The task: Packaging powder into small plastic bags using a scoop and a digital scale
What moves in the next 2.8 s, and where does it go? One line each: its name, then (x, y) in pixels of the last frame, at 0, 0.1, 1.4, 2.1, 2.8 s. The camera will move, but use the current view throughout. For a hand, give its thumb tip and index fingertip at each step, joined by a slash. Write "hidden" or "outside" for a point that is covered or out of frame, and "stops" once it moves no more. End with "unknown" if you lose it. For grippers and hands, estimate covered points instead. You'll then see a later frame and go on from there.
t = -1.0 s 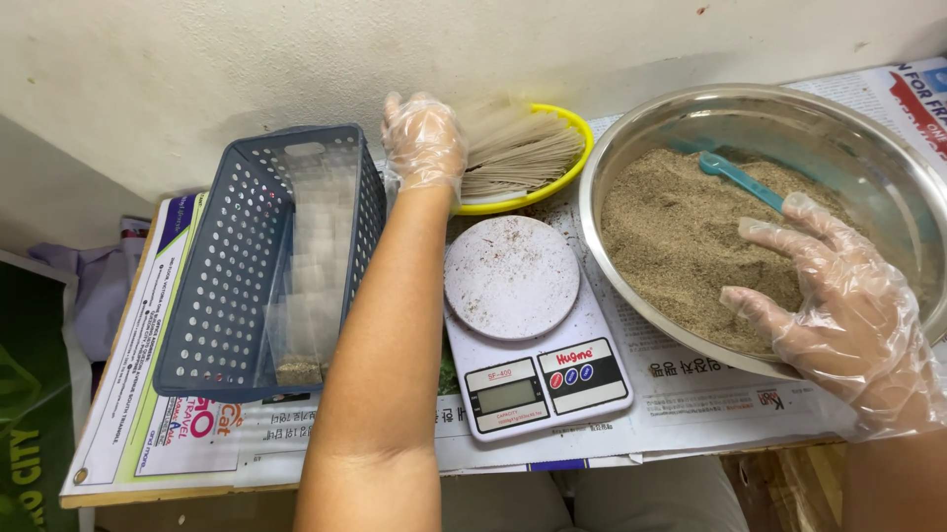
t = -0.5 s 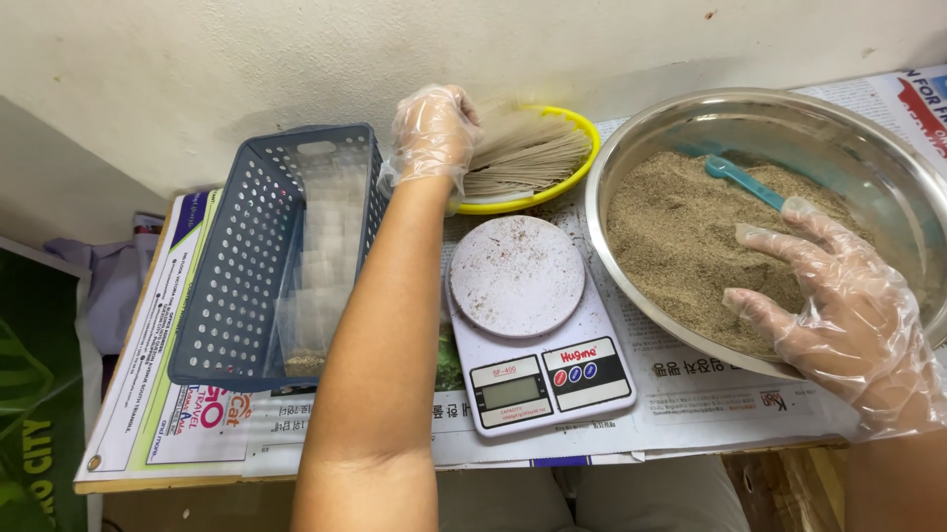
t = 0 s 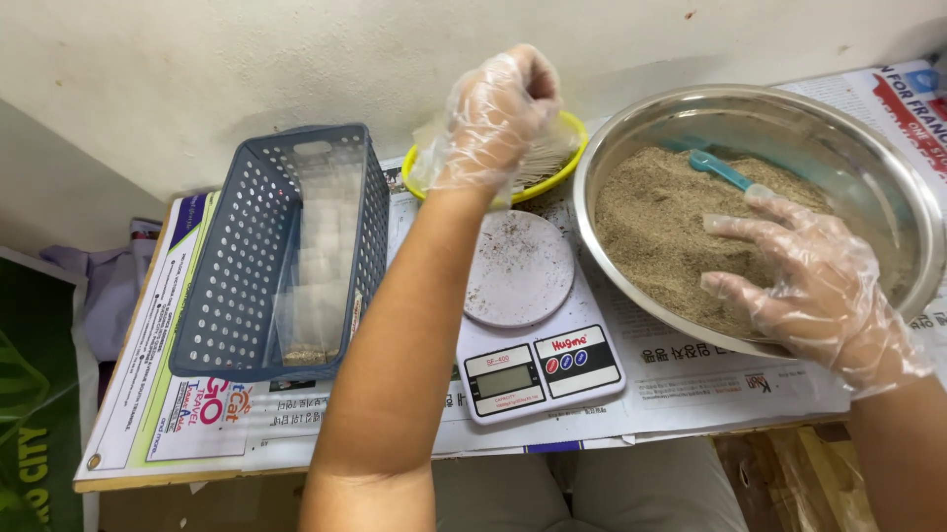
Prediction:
small clear plastic bag: hidden (612, 145) (706, 216) (670, 180) (626, 206)
teal plastic scoop: (724, 171) (724, 171) (724, 171) (724, 171) (749, 137)
left hand: (549, 104)/(554, 101) (604, 102)/(603, 110) (685, 216)/(684, 185) (650, 173)/(650, 187) (593, 200)/(606, 211)
right hand: (709, 280)/(714, 222) (718, 242)/(721, 185) (746, 186)/(748, 212) (734, 163)/(743, 176) (775, 149)/(768, 154)

